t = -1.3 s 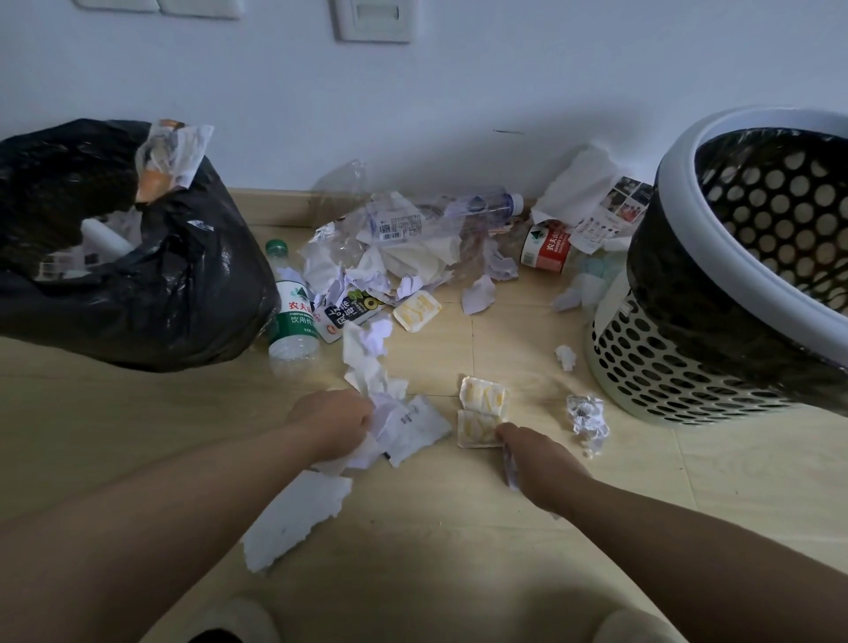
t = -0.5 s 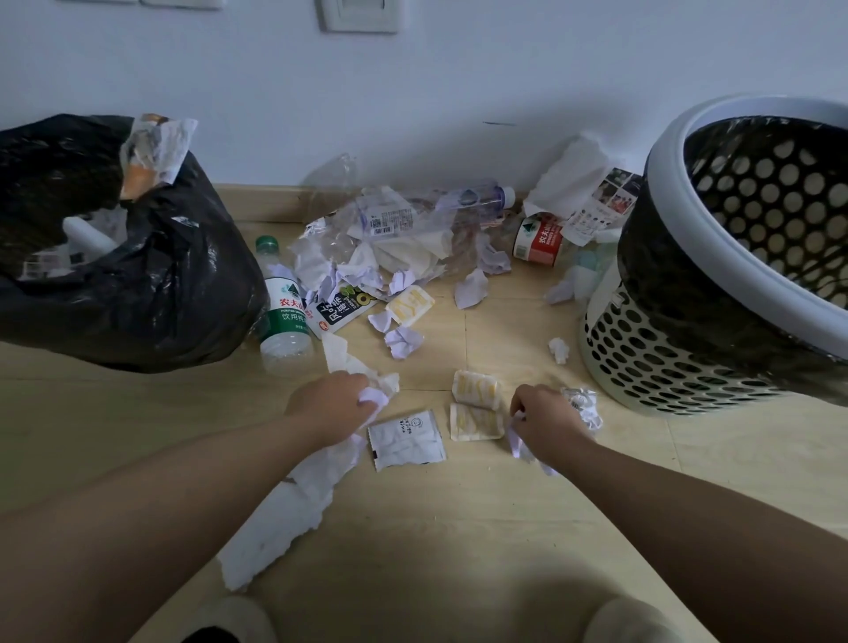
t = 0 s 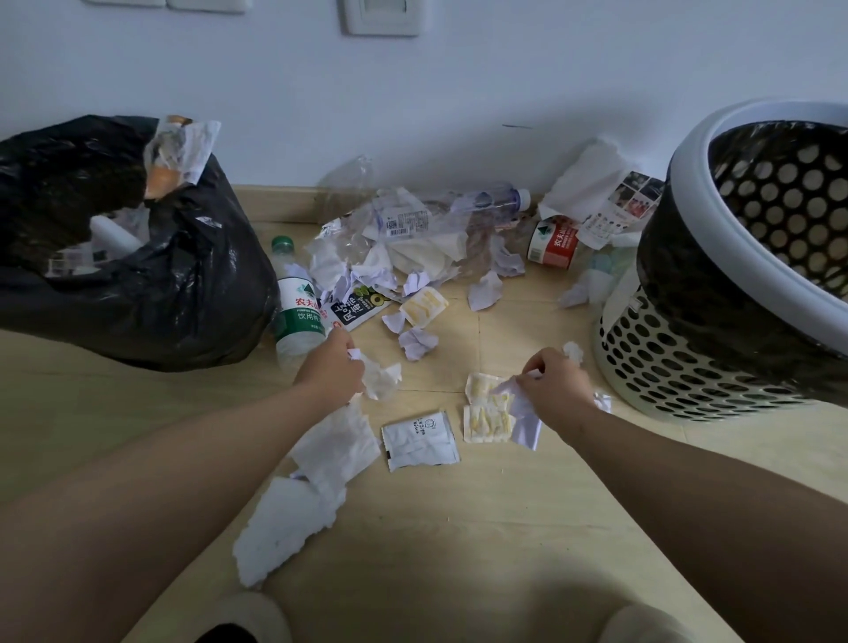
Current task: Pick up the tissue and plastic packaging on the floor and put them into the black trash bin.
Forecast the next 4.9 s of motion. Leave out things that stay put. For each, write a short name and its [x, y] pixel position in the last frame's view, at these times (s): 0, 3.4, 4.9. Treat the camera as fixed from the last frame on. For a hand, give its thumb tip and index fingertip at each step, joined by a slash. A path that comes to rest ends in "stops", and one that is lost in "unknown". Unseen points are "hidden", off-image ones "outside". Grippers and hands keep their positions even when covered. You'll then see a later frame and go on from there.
pale purple paper scrap: [522, 411] [130, 209] [135, 221]
crumpled pale purple paper: [354, 355] [100, 238] [88, 236]
left hand: [350, 361]/[354, 352] outside [327, 447]/[337, 447]
right hand: [525, 374]/[524, 374] [95, 140]/[127, 169] [432, 501]/[394, 453]

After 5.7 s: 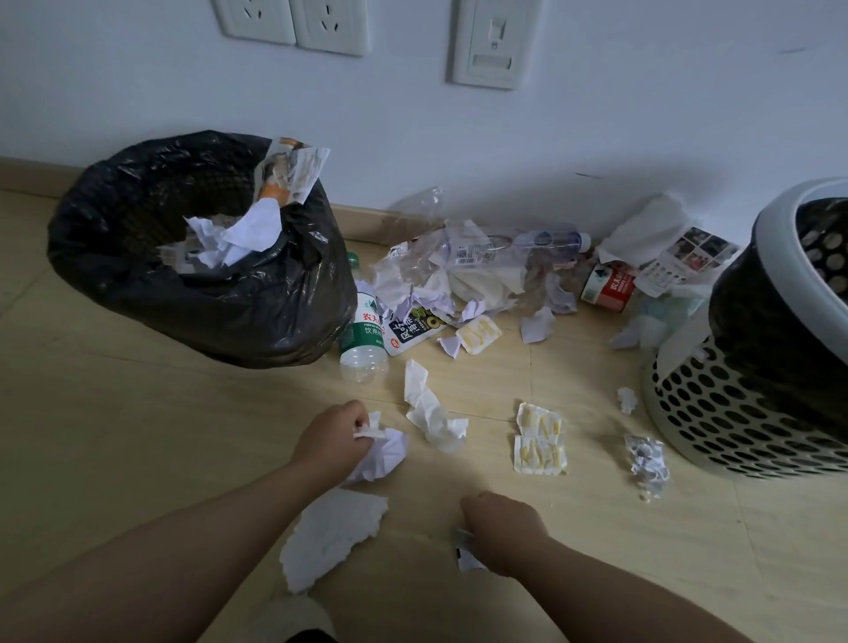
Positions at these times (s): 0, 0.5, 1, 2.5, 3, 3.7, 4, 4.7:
white printed plastic sachet: [472, 552] [511, 449] [559, 400] [549, 397] [549, 403] [520, 429] [527, 438] [555, 424]
clear Ganten bottle: [517, 248] [517, 248] [517, 248] [565, 285] [587, 331] stops
creased white tissue sheet: [370, 427] [398, 449] [393, 455] stops
crumpled paper with dark print: hidden hidden hidden hidden hidden [496, 363] [498, 393] [492, 423]
left hand: [369, 428]/[362, 429] [417, 392]/[419, 380] [454, 328]/[457, 335] [483, 297]/[488, 277] [509, 381]/[526, 354] [477, 377]/[472, 370] [483, 404]/[501, 369] [444, 373]/[451, 367]
right hand: [467, 523]/[468, 511] [515, 433]/[505, 429] [566, 362]/[566, 374] [554, 377]/[552, 389] [550, 377]/[549, 387] [507, 396]/[495, 395] [511, 404]/[509, 415] [552, 400]/[560, 405]

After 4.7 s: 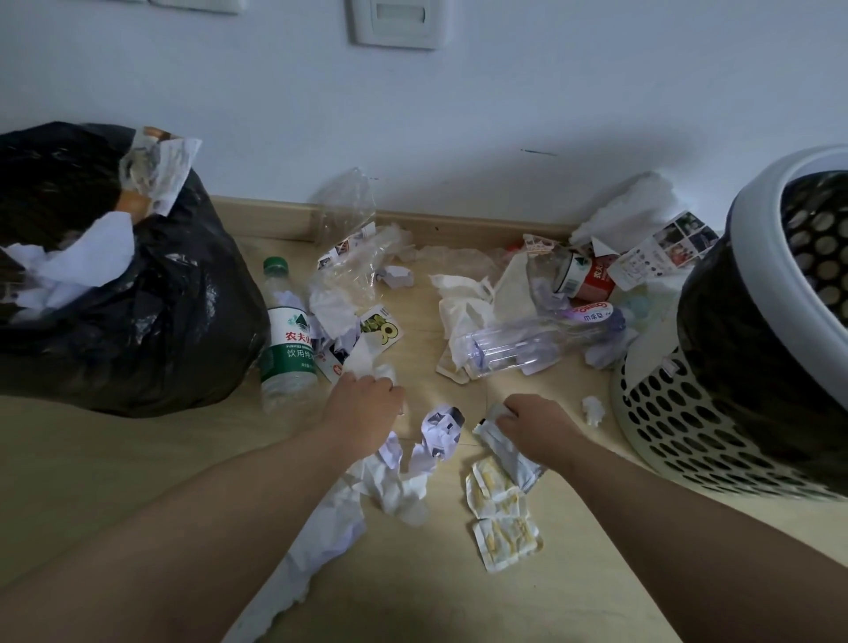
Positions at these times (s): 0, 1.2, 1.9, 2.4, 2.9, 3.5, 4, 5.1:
white printed plastic sachet: [510, 448] [435, 373] [260, 274] hidden hidden hidden hidden hidden
orange and white wrapper: [156, 174] [156, 174] [156, 174] [156, 174] [131, 141] hidden hidden hidden
creased white tissue sheet: [331, 520] [331, 520] [331, 520] [331, 520] [331, 520] [331, 520] [318, 487] [294, 438]
crumpled paper with dark print: [441, 431] [441, 431] [441, 431] [441, 431] [441, 431] [441, 431] [441, 431] [420, 469]
left hand: [384, 395]/[395, 384] [426, 351]/[402, 332] [197, 232]/[189, 218] [125, 240]/[134, 245] [188, 174]/[172, 158] [158, 163]/[170, 146] [315, 570]/[356, 497] [312, 403]/[310, 395]
right hand: [509, 417]/[515, 428] [433, 346]/[448, 347] [330, 318]/[328, 312] [329, 356]/[326, 357] [345, 386]/[342, 393] [363, 386]/[364, 394] [444, 493]/[433, 472] [424, 443]/[415, 436]

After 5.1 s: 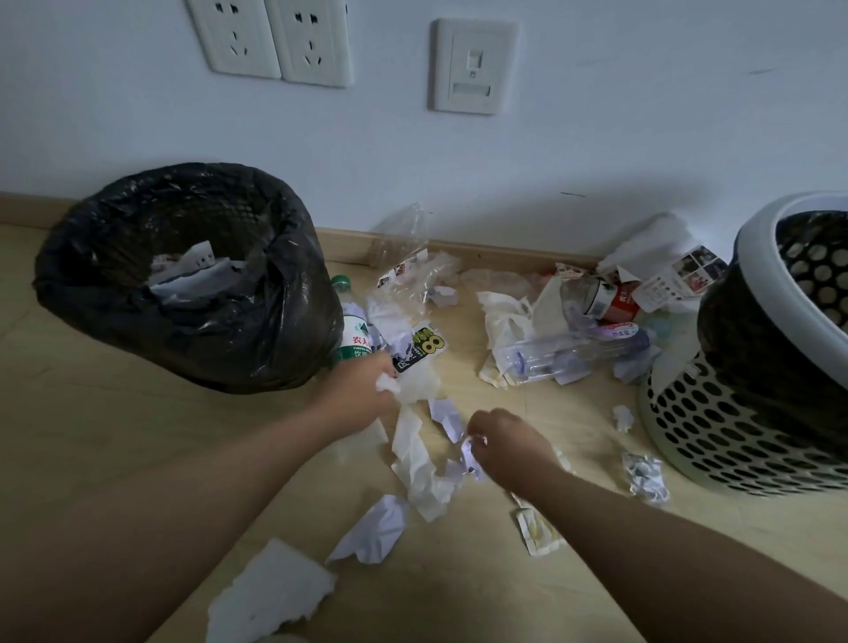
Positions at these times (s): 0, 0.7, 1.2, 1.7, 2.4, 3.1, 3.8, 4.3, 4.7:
clear Ganten bottle: [572, 351] [598, 341] [611, 358] [616, 368] stops
creased white tissue sheet: [371, 418] [399, 402] [402, 426] [411, 430] [414, 414] [419, 383] [465, 376] [500, 391] [512, 462]
pointed white tissue: [530, 317] [530, 317] [530, 317] [478, 355] [509, 326] stops
crumpled paper with dark print: [473, 455] [496, 530] stops
left hand: [386, 390]/[386, 382] [404, 367]/[409, 363] [408, 395]/[418, 376] [451, 371]/[445, 361] [454, 378]/[454, 369] [402, 357]/[403, 354] [429, 334]/[438, 324] [442, 386]/[463, 369] [400, 461]/[399, 459]
right hand: [477, 431]/[466, 428] [507, 356]/[510, 328] [559, 365]/[564, 356] [477, 410]/[463, 394] [488, 375]/[496, 359] [575, 377]/[568, 378] [494, 359]/[483, 360] [527, 398]/[511, 390] [541, 447]/[532, 440]

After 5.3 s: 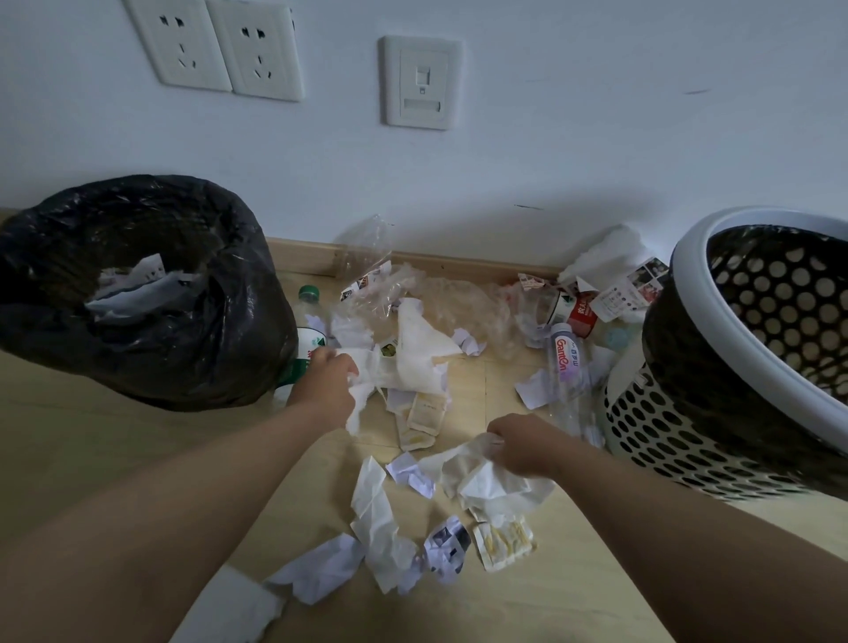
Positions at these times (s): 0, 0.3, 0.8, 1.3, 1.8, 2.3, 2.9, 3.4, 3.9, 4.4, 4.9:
black-bagged trash bin: [146, 292] [146, 292] [146, 292] [146, 292] [146, 292] [146, 292] [146, 292] [146, 292] [148, 298] [220, 302] [206, 300]
creased white tissue sheet: [480, 475] [479, 476] [470, 455] [469, 470] [459, 444] [434, 335] [348, 330] [116, 236] [220, 290] stops
left hand: [338, 395]/[352, 370] [353, 418]/[368, 402] [332, 394]/[359, 383] [336, 388]/[356, 374] [377, 374]/[367, 371] [381, 304]/[377, 296] [339, 287]/[337, 267] [122, 222]/[72, 203] [243, 297]/[211, 273] [286, 329]/[284, 314] [251, 341]/[270, 318]
right hand: [486, 441]/[490, 458] [485, 446]/[489, 451] [483, 434]/[493, 447] [476, 442]/[488, 449] [483, 423]/[501, 439] [451, 330]/[453, 315] [384, 315]/[375, 316] [285, 310]/[280, 311] [313, 344]/[310, 346] [351, 364]/[347, 372] [339, 423]/[339, 417]

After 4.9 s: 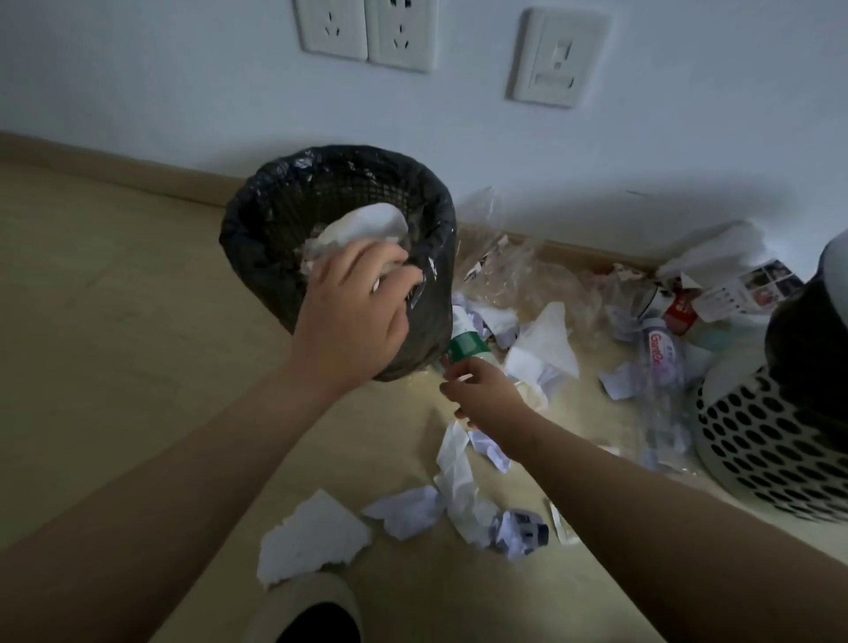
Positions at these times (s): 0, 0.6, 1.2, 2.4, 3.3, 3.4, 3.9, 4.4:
flat torn white paper towel: [311, 537] [309, 552] [407, 467] [460, 349] [499, 381] [494, 383] [504, 355] [528, 339]
pointed white tissue: [547, 342] [547, 342] [547, 342] [551, 321] [579, 371] [597, 363] [613, 343] [552, 349]
left hand: [389, 298]/[405, 279] [339, 549]/[372, 476] [443, 441]/[428, 424] [446, 319]/[442, 317] [478, 357]/[473, 361] [476, 352]/[469, 355] [485, 315]/[469, 312] [535, 318]/[518, 339]
right hand: [443, 385]/[442, 380] [444, 528]/[408, 484] [494, 441]/[490, 427] [568, 364]/[565, 355] [542, 400]/[548, 412] [553, 373]/[556, 401] [638, 294]/[650, 298] [534, 363]/[520, 338]

